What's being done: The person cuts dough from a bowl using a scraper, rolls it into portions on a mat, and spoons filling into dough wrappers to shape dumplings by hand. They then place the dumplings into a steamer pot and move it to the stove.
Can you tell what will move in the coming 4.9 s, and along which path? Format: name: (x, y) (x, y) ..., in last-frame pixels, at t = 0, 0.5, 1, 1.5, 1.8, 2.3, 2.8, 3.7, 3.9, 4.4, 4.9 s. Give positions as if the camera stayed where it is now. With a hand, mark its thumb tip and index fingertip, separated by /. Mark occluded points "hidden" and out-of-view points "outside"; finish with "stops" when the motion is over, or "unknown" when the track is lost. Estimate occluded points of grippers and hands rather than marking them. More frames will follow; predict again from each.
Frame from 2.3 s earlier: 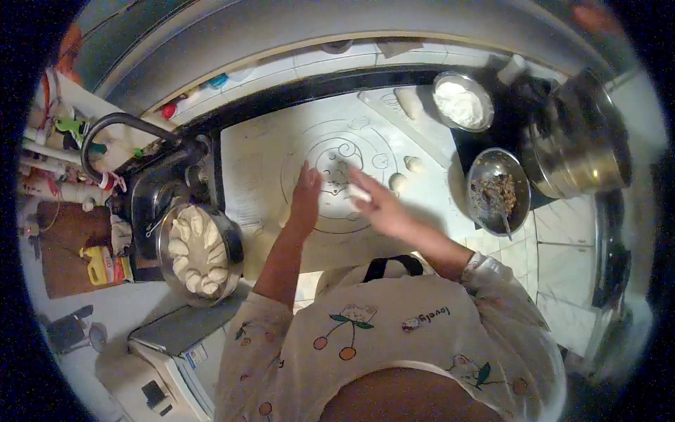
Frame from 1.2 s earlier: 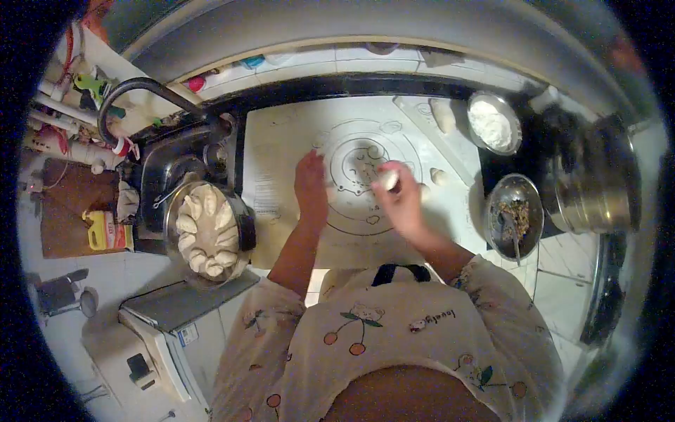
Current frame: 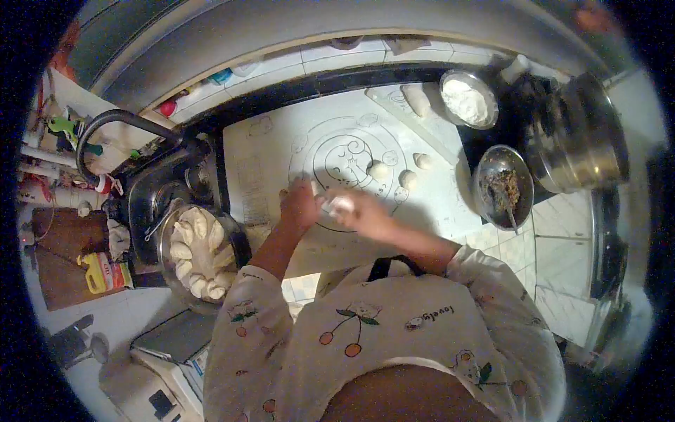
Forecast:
small dough ball: (379, 170) (379, 170) (379, 170) (379, 170) (379, 170) (379, 170) (379, 170) (379, 170) (379, 170) (374, 169) (369, 187)
small dough ball: hidden hidden hidden (377, 172) (349, 181) (316, 232) hidden hidden hidden (328, 198) (337, 179)
left hand: (321, 198)/(306, 176) (316, 173)/(344, 147) (305, 168)/(333, 143) (308, 185)/(289, 177) (312, 200)/(300, 190) (283, 193)/(295, 179) (258, 196)/(289, 160) (266, 168)/(302, 141) (312, 173)/(328, 162) (294, 168)/(288, 158) (343, 191)/(342, 176)
right hand: (332, 218)/(330, 199) (327, 194)/(333, 151) (316, 217)/(317, 169) (366, 177)/(370, 159) (353, 190)/(351, 171) (299, 213)/(293, 191) (266, 196)/(265, 160) (285, 192)/(292, 153) (302, 169)/(295, 138) (378, 174)/(375, 155) (410, 176)/(428, 152)

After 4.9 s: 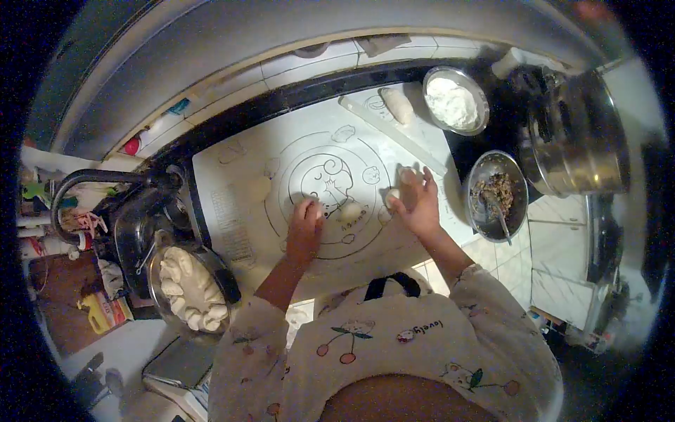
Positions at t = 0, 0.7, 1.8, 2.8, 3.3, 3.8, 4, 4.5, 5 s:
dough piece / round dumpling wrapper: (393, 197) (367, 174) (356, 217) (340, 231) (340, 231) (337, 229) (342, 230) (406, 139) (370, 135)
small dough ball: (408, 175) (374, 149) (314, 162) stops
small dough ball: (350, 212) (306, 151) (300, 151) stops
small dough ball: (314, 209) hidden (285, 149) stops
white rolling pin: (393, 134) (393, 134) (387, 126) (347, 235) (341, 226) (348, 237) (351, 247) (351, 241) (351, 240)
left hand: (322, 219)/(320, 203) (314, 157)/(300, 138) (340, 174)/(341, 165) (330, 241)/(312, 216) (327, 237)/(303, 209) (326, 247)/(317, 228) (324, 260)/(322, 244) stops
right hand: (394, 198)/(412, 171) (365, 179)/(371, 158) (414, 154)/(417, 136) (371, 245)/(366, 214) (359, 243)/(354, 215) (338, 225)/(331, 213) (346, 224)/(345, 218) (403, 143)/(405, 138) (382, 143)/(373, 125)

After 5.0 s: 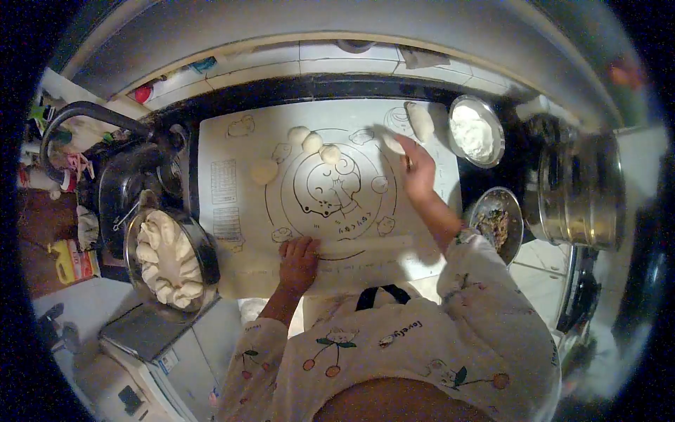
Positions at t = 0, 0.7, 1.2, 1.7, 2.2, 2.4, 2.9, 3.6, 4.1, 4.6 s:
dough piece / round dumpling wrapper: (393, 145) (407, 174) (372, 183) (391, 126) (350, 191) (395, 160) (337, 225) (345, 220) stops
white rolling pin: (346, 245) (345, 246) (347, 247) (349, 244) (348, 246) (348, 245) (339, 248) (333, 236) (327, 258) (325, 258)
left hand: (315, 256)/(316, 242) (313, 258)/(316, 244) (314, 256)/(315, 241) (315, 254)/(316, 241) (316, 255)/(318, 241) (316, 256)/(318, 241) (310, 257)/(312, 242) (340, 236)/(326, 206) (341, 274)/(324, 243) (341, 269)/(322, 243)
right hand: (403, 155)/(399, 135) (397, 192)/(409, 163) (376, 190)/(377, 166) (394, 131)/(396, 120) (357, 201)/(345, 176) (390, 173)/(395, 147) (350, 221)/(353, 208) (346, 209)/(344, 203) (348, 214)/(352, 207) (352, 214)/(354, 206)

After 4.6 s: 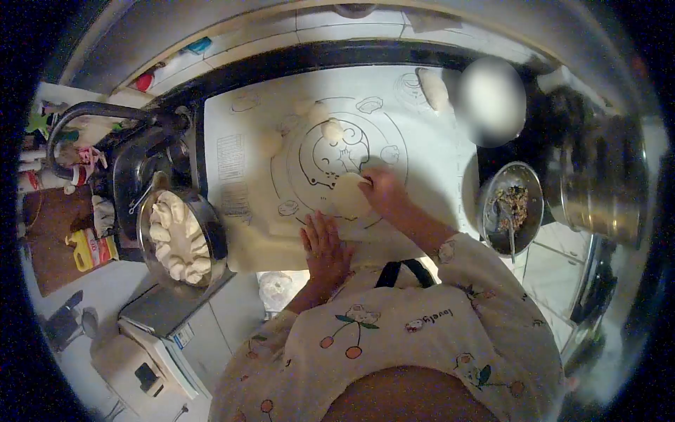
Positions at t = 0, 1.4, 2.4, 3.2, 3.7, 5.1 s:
dough piece / round dumpling wrapper: (351, 195) (354, 200) (363, 199) (369, 194) (375, 205) (379, 213)
white rolling pin: (332, 231) (334, 229) (329, 220) (319, 191) (324, 206) (315, 196)
left hand: (349, 243)/(328, 216) (355, 236)/(338, 206) (361, 227)/(347, 197) (362, 173)/(337, 144) (365, 208)/(345, 177) (333, 180)/(385, 179)
right hand: (360, 186)/(362, 178) (366, 182)/(371, 178) (372, 183)/(375, 178) (378, 182)/(381, 174) (382, 195)/(387, 187) (405, 197)/(402, 194)

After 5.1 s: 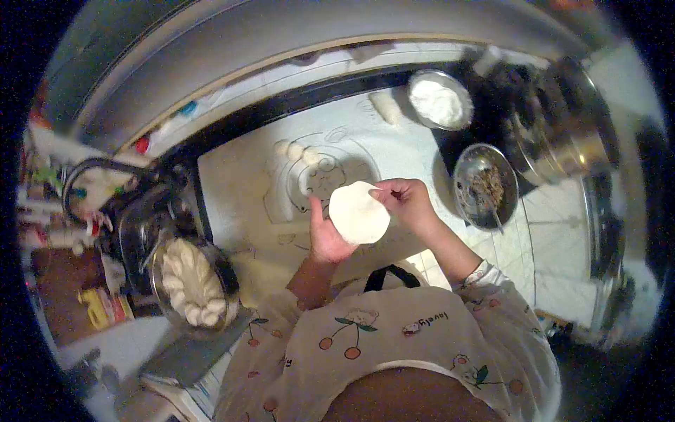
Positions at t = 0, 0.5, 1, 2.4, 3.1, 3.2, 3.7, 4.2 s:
dough piece / round dumpling wrapper: (359, 213) (410, 224) (437, 220) (452, 219) (445, 221) (446, 221) (450, 229) (453, 233)
metal spoon: (495, 213) (495, 213) (490, 198) (482, 213) (488, 223) (492, 217) (484, 225) (471, 241)
left hand: (315, 196)/(357, 186) (398, 207)/(416, 208) (433, 205)/(437, 206) (445, 198)/(454, 204) (433, 199)/(450, 207) (433, 200)/(452, 206) (439, 206)/(453, 214) (446, 211)/(457, 217)
right hand: (374, 193)/(373, 193) (503, 248)/(524, 231) (501, 208)/(501, 201) (505, 214)/(497, 214) (503, 232)/(502, 226) (510, 221)/(508, 222) (509, 226)/(501, 230) (486, 265)/(489, 253)

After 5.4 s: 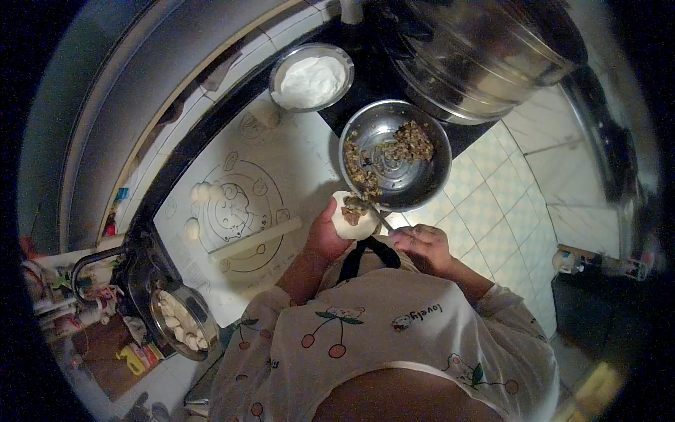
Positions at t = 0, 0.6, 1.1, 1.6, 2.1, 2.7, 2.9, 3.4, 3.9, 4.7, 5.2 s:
dough piece / round dumpling wrapper: (354, 215) (349, 206) (363, 186) (364, 179) (365, 175) (348, 183) (347, 189) (289, 225) (250, 255) (244, 255) (226, 265)
metal spoon: (382, 219) (384, 212) (397, 189) (396, 183) (395, 188) (430, 181) (417, 189) (386, 191) stops
left hand: (332, 198)/(355, 194) (325, 188)/(349, 183) (341, 168)/(364, 162) (346, 165)/(365, 159) (381, 191)/(367, 157) (316, 167)/(342, 159) (315, 171)/(342, 164) (256, 213)/(283, 197) (218, 248)/(242, 237) (254, 272)/(236, 239) (233, 299)/(230, 238)
right hand: (399, 247)/(393, 238) (403, 243)/(397, 232) (412, 225)/(412, 210) (416, 215)/(415, 203) (414, 212)/(411, 200) (442, 190)/(446, 180) (414, 206)/(421, 185) (319, 230)/(316, 222) (274, 247)/(266, 227) (268, 241)/(267, 235) (244, 267)/(230, 250)

